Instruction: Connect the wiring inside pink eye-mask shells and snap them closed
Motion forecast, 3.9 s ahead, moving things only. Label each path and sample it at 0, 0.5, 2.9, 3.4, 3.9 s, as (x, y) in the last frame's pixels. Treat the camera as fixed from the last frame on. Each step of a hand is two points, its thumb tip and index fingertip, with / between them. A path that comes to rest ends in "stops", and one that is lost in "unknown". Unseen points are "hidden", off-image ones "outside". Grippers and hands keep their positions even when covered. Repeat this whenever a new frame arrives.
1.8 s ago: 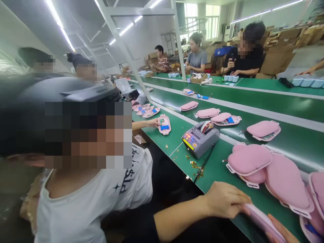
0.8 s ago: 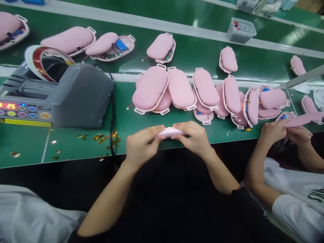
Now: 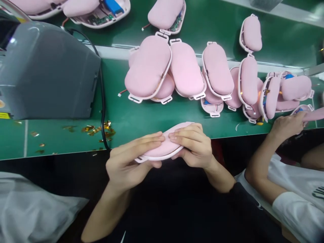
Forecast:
pink eye-mask shell: (165, 145) (157, 140) hidden hidden hidden
left hand: (163, 162)/(162, 143) (145, 152)/(148, 139) (143, 162)/(141, 160) unknown
right hand: (169, 155)/(165, 141) (172, 147)/(170, 134) unknown

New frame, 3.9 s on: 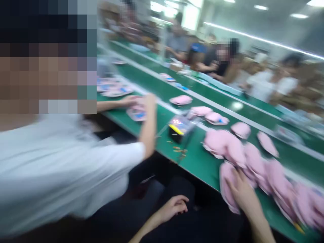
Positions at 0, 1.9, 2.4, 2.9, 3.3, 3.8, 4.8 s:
pink shell base with circuit board and battery: (229, 189) (207, 178) (208, 177) (209, 177) (210, 177) (210, 175) (215, 174)
pink padded shell cover: (229, 184) (216, 166) (211, 162) (222, 160) (218, 161) stops
left hand: (189, 205)/(191, 203) (207, 172)/(199, 165) unknown
right hand: (225, 171)/(230, 164) (223, 176)/(220, 175) (213, 161)/(209, 158) (219, 164)/(216, 163) (218, 163)/(216, 157) (213, 167)/(211, 167) (218, 167)/(215, 173)

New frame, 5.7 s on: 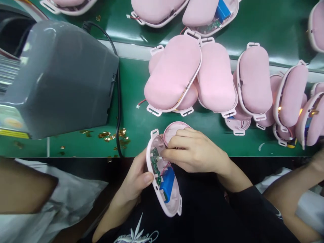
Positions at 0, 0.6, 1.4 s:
pink padded shell cover: (177, 132) (178, 133) (186, 141)
left hand: (148, 173)/(161, 142) (164, 172)/(169, 142) (155, 164)/(168, 136)
right hand: (165, 153)/(163, 156) (163, 152)/(161, 154) (187, 157)/(182, 159)

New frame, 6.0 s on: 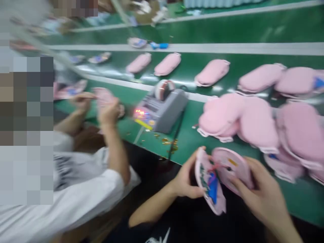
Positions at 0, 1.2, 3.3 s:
pink padded shell cover: (233, 170) (230, 170) (213, 177)
left hand: (206, 202)/(205, 150) (215, 189)/(208, 156) (220, 202)/(203, 152)
right hand: (229, 174)/(228, 160) (225, 172)/(217, 158) (217, 217)/(223, 179)

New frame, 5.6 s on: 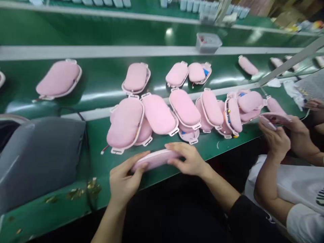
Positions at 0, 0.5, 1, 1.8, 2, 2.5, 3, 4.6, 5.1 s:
pink shell base with circuit board and battery: (157, 162) (153, 167) (150, 172) (155, 184) (159, 177) (158, 179) (156, 181) hidden hidden
pink padded shell cover: (157, 158) (153, 163) (149, 168) (155, 178) (159, 173) (157, 173) (155, 175) hidden hidden

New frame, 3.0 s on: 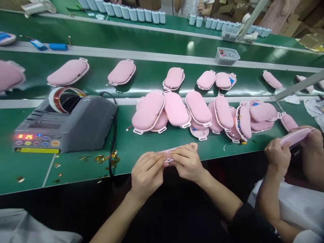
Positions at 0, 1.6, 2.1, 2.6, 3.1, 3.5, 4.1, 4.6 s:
pink shell base with circuit board and battery: hidden hidden hidden (172, 171) (153, 172) (147, 174) (141, 164) (143, 166)
pink padded shell cover: hidden hidden hidden (172, 167) (161, 153) (166, 145) (159, 144) (163, 144)
left hand: (164, 157)/(170, 157) (152, 146)/(153, 138) (149, 146)/(150, 137) (173, 172)/(174, 161) (147, 168)/(156, 161) (132, 167)/(152, 167) (130, 156)/(147, 158) (130, 160)/(147, 160)

